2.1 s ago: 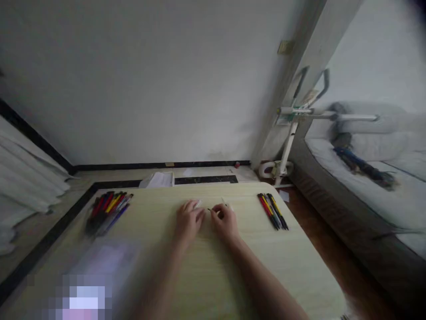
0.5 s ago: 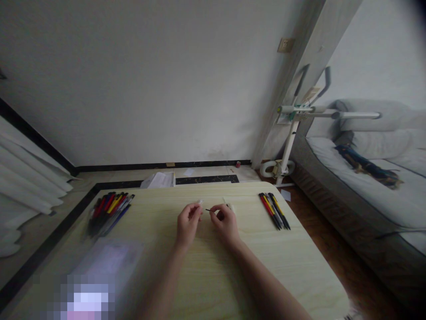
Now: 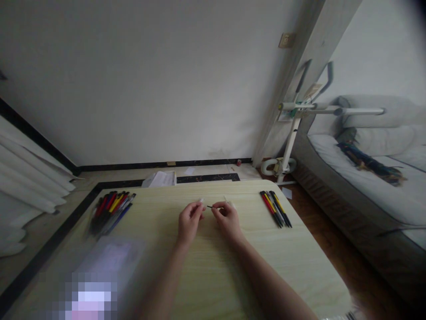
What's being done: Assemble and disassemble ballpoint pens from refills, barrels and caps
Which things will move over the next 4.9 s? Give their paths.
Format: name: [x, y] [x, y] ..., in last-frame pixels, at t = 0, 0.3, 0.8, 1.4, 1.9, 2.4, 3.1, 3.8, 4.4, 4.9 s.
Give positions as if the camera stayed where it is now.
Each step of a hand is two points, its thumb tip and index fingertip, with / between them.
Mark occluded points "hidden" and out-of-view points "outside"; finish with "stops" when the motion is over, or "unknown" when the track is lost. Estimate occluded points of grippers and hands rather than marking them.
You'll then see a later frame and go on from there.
left hand: [203, 207]/[202, 205] [203, 207]/[203, 204] [205, 208]/[206, 205] [205, 209]/[206, 205] [206, 209]/[207, 206] [207, 210]/[208, 207] stops

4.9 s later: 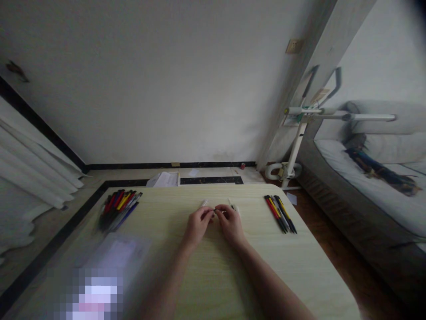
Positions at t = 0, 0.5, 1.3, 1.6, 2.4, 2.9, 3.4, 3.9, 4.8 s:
left hand: [213, 212]/[215, 210] [213, 212]/[214, 212] [213, 213]/[215, 213] [213, 214]/[215, 212] [214, 213]/[216, 213] [214, 214]/[217, 215] [213, 214]/[216, 212] [211, 212]/[213, 209] [199, 208]/[201, 203]
right hand: [218, 211]/[216, 209] [217, 211]/[214, 212] [217, 211]/[215, 214] [217, 211]/[215, 215] [217, 210]/[216, 219] [217, 209]/[216, 220] [218, 209]/[216, 220] [215, 211]/[213, 214] [215, 213]/[213, 211]

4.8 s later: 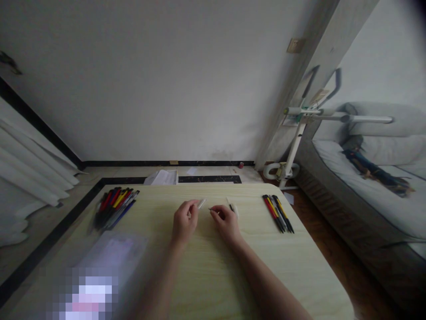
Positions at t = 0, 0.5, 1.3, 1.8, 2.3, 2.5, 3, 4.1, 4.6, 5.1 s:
clear pen barrel: [200, 204] [201, 204] [195, 197] [192, 195] [192, 197] [190, 199] [191, 201] [199, 204] stops
left hand: [197, 207]/[199, 202] [200, 209]/[199, 207] [195, 204]/[195, 203] [192, 201]/[194, 198] [193, 202]/[193, 199] [194, 202]/[185, 193] [193, 202]/[185, 193] [200, 205]/[195, 195] stops

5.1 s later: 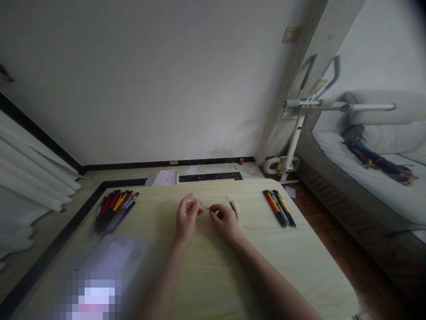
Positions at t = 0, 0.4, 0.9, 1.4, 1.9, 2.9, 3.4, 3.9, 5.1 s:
clear pen barrel: [197, 204] [197, 203] [197, 202] [200, 202] [199, 202] [187, 197] [181, 197] [183, 197] [184, 198]
left hand: [199, 203]/[193, 195] [200, 204]/[194, 196] [200, 204]/[193, 195] [198, 203]/[197, 198] [197, 203]/[198, 196] [181, 199]/[184, 201] [175, 200]/[176, 202] [178, 200]/[178, 201] [178, 200]/[179, 202]
right hand: [212, 213]/[210, 210] [211, 213]/[211, 211] [211, 213]/[213, 211] [215, 207]/[216, 206] [214, 208]/[214, 202] [216, 209]/[215, 205] [220, 208]/[219, 204] [239, 196]/[238, 195] [230, 200]/[231, 202]

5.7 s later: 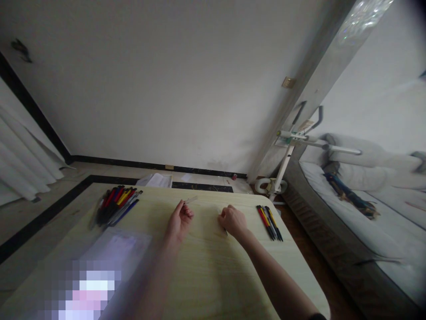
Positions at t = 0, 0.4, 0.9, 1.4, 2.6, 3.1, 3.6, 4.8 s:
clear pen barrel: [190, 200] [190, 200] [190, 200] [190, 201] [189, 203] [196, 201] [204, 206] [207, 208]
black pen refill: [224, 226] [221, 225] [219, 226] [219, 227] [215, 218] [226, 208] [232, 206] [233, 206]
left hand: [184, 202]/[184, 204] [184, 202]/[185, 204] [184, 202]/[186, 204] [184, 202]/[186, 204] [185, 201]/[186, 206] [192, 204]/[192, 205] [201, 209]/[200, 206] [204, 211]/[204, 210]
right hand: [221, 215]/[222, 218] [221, 222]/[224, 224] [224, 227]/[223, 227] [222, 232]/[222, 230] [216, 221]/[213, 215] [225, 211]/[223, 209] [233, 207]/[231, 208] [234, 207]/[232, 207]

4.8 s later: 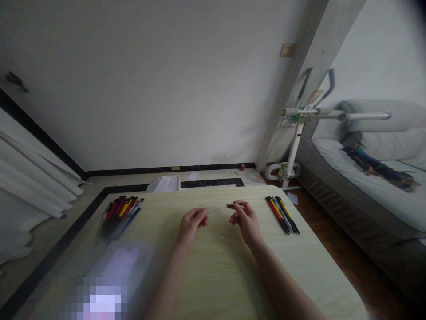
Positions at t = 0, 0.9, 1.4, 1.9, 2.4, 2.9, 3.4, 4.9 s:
black pen refill: [236, 204] [235, 206] [233, 206] [232, 207] [230, 209] [229, 209] [229, 211] [226, 207]
right hand: [237, 205]/[236, 204] [235, 207]/[232, 206] [233, 208]/[229, 207] [232, 208]/[229, 210] [230, 209]/[227, 213] [229, 211]/[226, 216] [229, 210]/[227, 219] [228, 212]/[225, 204]

